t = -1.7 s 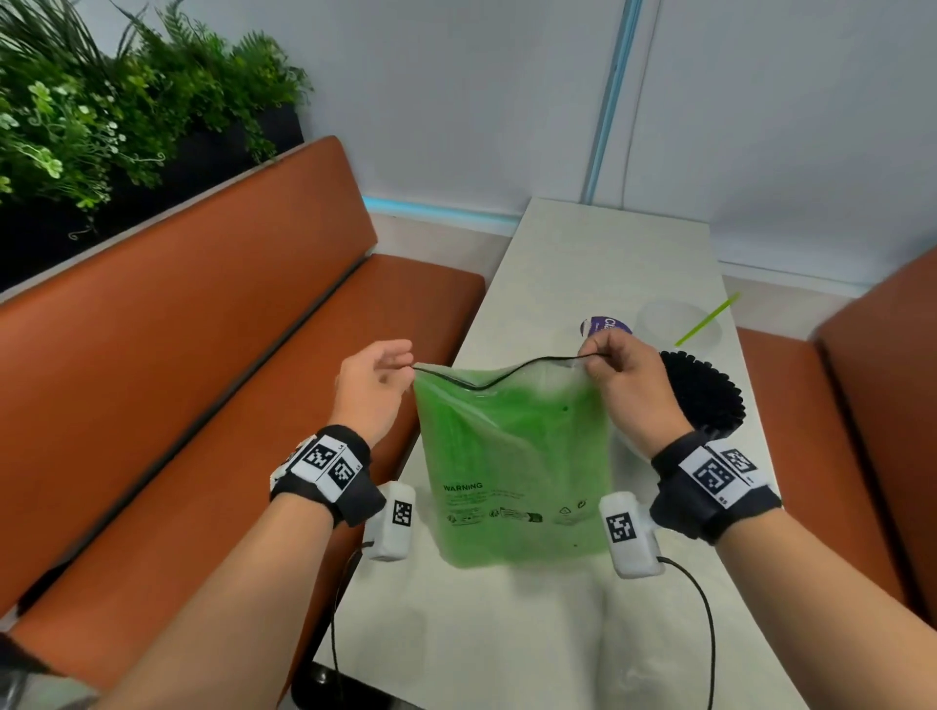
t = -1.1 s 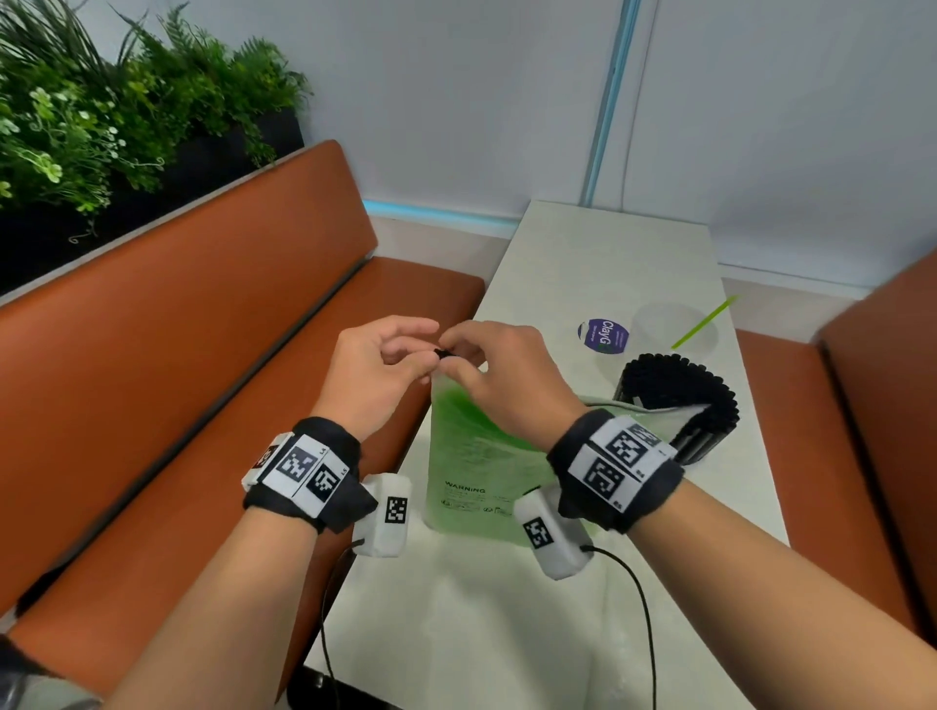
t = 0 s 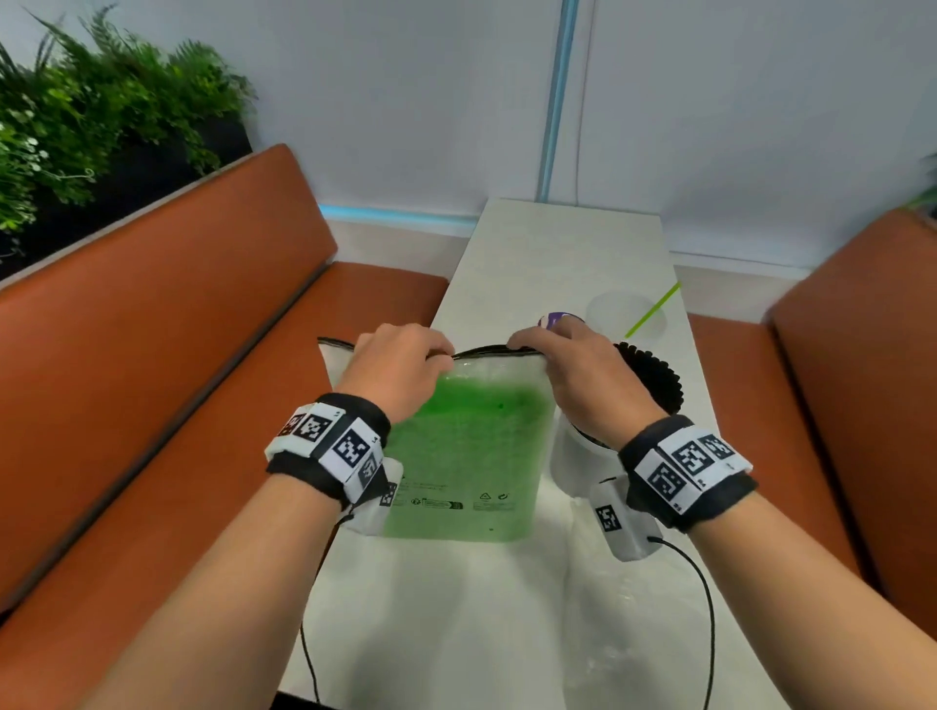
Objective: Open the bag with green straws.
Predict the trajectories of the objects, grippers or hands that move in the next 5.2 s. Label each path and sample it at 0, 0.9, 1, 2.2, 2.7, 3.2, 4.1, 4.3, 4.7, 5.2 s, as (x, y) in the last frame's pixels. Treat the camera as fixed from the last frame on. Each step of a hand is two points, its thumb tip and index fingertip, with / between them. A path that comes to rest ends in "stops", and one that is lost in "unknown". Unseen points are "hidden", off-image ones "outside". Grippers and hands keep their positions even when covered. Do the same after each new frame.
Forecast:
zip bag of green straws: (461, 447) (432, 441) (436, 442) (460, 470) (454, 470) (436, 481) (425, 514) (432, 524) (442, 523) (444, 539)
cup of black straws: (608, 427) (607, 423) (607, 420) (501, 379) stops
clear plastic cup: (625, 322) (625, 322) (625, 322) (625, 322) (625, 353) (635, 487) (632, 477) stops
empty clear plastic bag: (637, 615) (637, 615) (637, 615) (637, 615) (637, 615) (637, 615) (664, 575) (689, 573) (709, 568) (709, 568)
left hand: (450, 347)/(454, 342) (381, 345)/(420, 359) (374, 346)/(413, 357) (484, 424)/(514, 422) (478, 440)/(511, 438) (492, 436)/(515, 444) (494, 492)/(503, 470) (499, 497)/(507, 458) (515, 485)/(540, 494) (505, 503)/(505, 525)
right hand: (556, 359)/(510, 347) (611, 359)/(589, 317) (628, 377)/(635, 343) (632, 377)/(639, 334) (640, 367)/(641, 368) (675, 505)/(679, 508) (626, 611)/(637, 573) (658, 622)/(652, 577) (531, 573)/(512, 581) (553, 610)/(541, 614)

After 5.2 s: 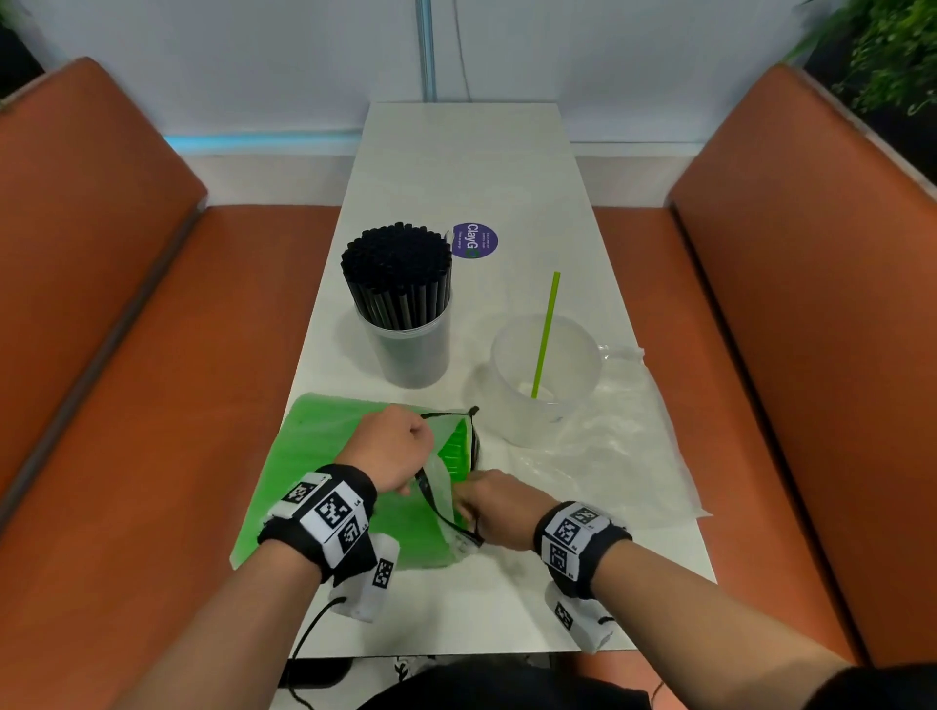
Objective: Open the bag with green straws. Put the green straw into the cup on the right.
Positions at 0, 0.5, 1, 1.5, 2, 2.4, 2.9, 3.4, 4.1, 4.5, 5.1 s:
zip bag of green straws: (356, 480) (347, 488) (336, 482) (333, 481) (338, 479) (343, 478) stops
bunch of green straws: hidden hidden hidden hidden (455, 466) (515, 466) (535, 433) (499, 410) (587, 291) (588, 327) (638, 291)
left hand: (420, 429)/(423, 451) (404, 445)/(431, 422) (442, 426)/(456, 410) (441, 428)/(455, 405) (431, 426)/(446, 401) (419, 424)/(441, 405) (416, 359)/(425, 350) (433, 336)/(460, 348) (567, 416)/(555, 364) (537, 414)/(536, 382) (505, 398)/(517, 362)
right hand: (486, 515)/(474, 523) (462, 478)/(441, 484) (425, 485)/(422, 488) (444, 483)/(446, 488) (465, 491)/(467, 465) (593, 482)/(587, 481) (614, 477)/(622, 475) (565, 448)/(562, 437) (525, 298)/(538, 302) (611, 243)/(620, 256) (644, 228)/(656, 236)

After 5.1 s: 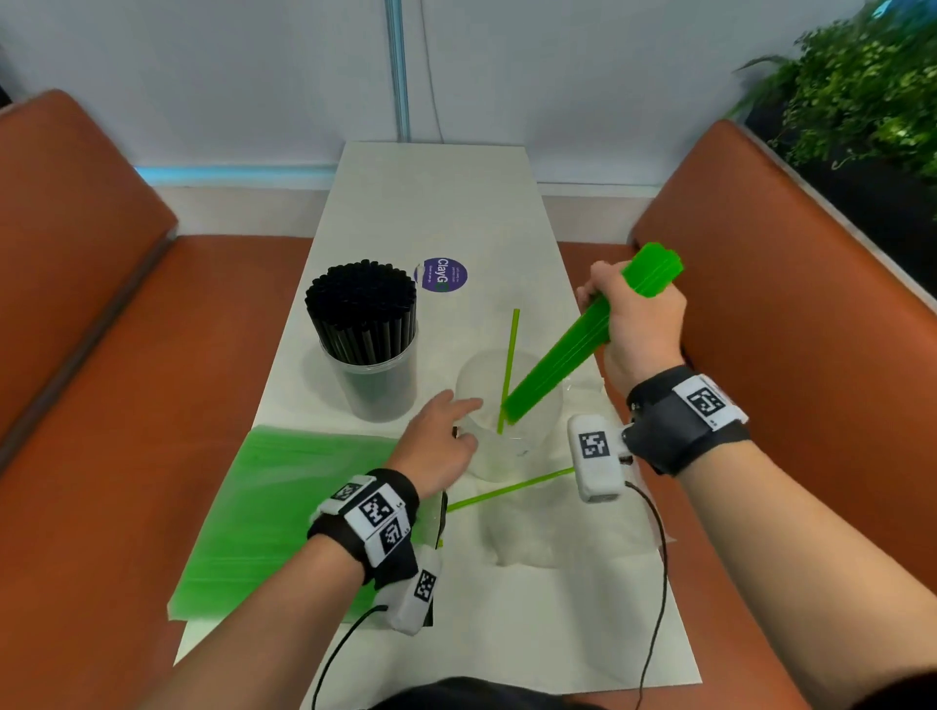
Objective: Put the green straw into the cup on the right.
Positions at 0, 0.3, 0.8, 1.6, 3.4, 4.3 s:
bunch of green straws: (590, 331) (551, 363) (520, 365) stops
left hand: (467, 434)/(479, 397) (467, 446)/(481, 408) (439, 430)/(450, 402) (425, 483)/(431, 451) (407, 443)/(416, 419) (408, 447)/(417, 427)
right hand: (594, 271)/(604, 279) (535, 310)/(543, 322) (597, 414)/(578, 410) (557, 491)/(545, 488) (410, 511)/(397, 485) (420, 506)/(421, 497)

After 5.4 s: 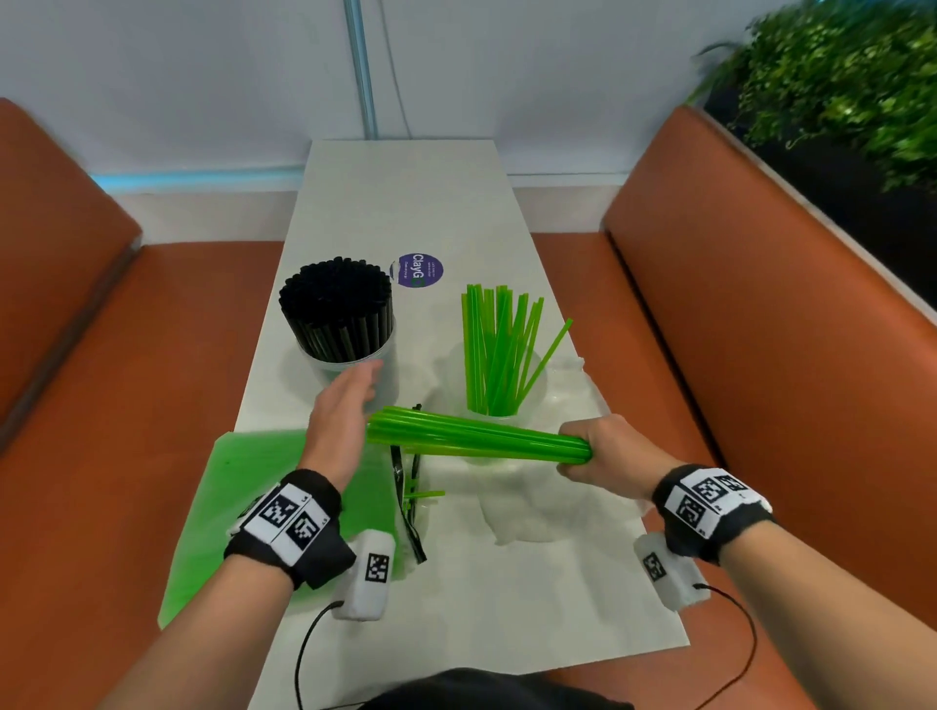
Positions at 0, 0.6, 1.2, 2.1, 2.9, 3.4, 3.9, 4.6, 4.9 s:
bunch of green straws: (480, 438) (509, 414) (516, 379) (543, 343) (579, 306) (517, 351) hidden hidden hidden
left hand: (365, 363)/(384, 359) (395, 342)/(428, 355) (381, 308)/(396, 290) (353, 332)/(407, 348) (454, 411)/(459, 384) (452, 432)/(468, 388) (463, 438)/(466, 391) (430, 440)/(428, 399) (405, 471)/(412, 426)
right hand: (563, 468)/(569, 465) (593, 453)/(601, 451) (492, 404)/(500, 404) (609, 251)/(611, 269) (578, 248)/(590, 254) (499, 305)/(547, 256) (436, 334)/(435, 308) (482, 294)/(474, 274) (426, 414)/(412, 418)

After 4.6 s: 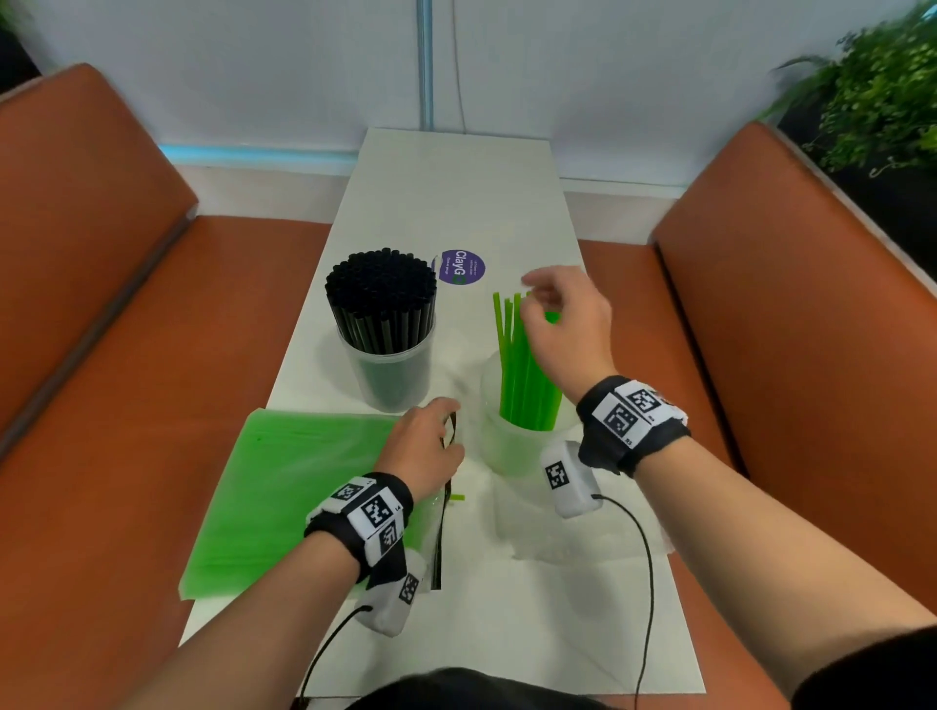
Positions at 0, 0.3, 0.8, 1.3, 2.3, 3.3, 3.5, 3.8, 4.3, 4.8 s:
bunch of green straws: hidden hidden hidden hidden hidden (498, 481) (522, 482) (557, 471) (527, 431) (491, 438)
left hand: (459, 443)/(460, 401) (430, 471)/(441, 426) (426, 450)/(424, 398) (416, 452)/(423, 410) (419, 451)/(430, 422) (475, 497)/(481, 445) (455, 499)/(457, 440) (454, 425)/(454, 401) (412, 363)/(446, 361) (391, 333)/(419, 333)
right hand: (530, 302)/(525, 280) (459, 417)/(444, 420) (420, 485)/(407, 471) (410, 459)/(394, 493) (426, 495)/(422, 501) (545, 501)/(541, 494) (607, 501)/(603, 497) (654, 513)/(653, 509) (611, 494)/(614, 489) (567, 508)/(568, 500)

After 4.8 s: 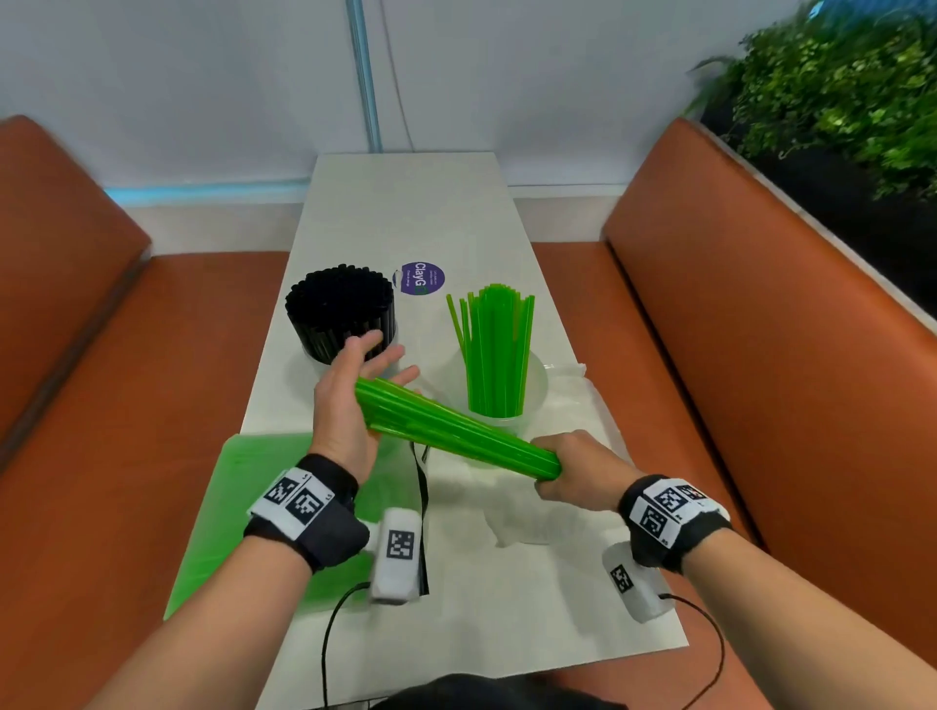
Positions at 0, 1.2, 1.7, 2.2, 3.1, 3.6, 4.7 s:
bunch of green straws: (458, 429) (520, 329) (523, 352) (504, 367) (555, 337) hidden hidden
left hand: (350, 339)/(379, 338) (449, 372)/(444, 346) (470, 451)/(467, 436) (373, 350)/(421, 357) (453, 444)/(476, 397) (454, 446)/(477, 399) (442, 486)/(413, 424)
right hand: (539, 488)/(539, 480) (472, 341)/(481, 340) (521, 283)/(531, 289) (538, 301)/(541, 306) (534, 304)/(546, 301) (441, 319)/(446, 278) (434, 336)/(411, 330)

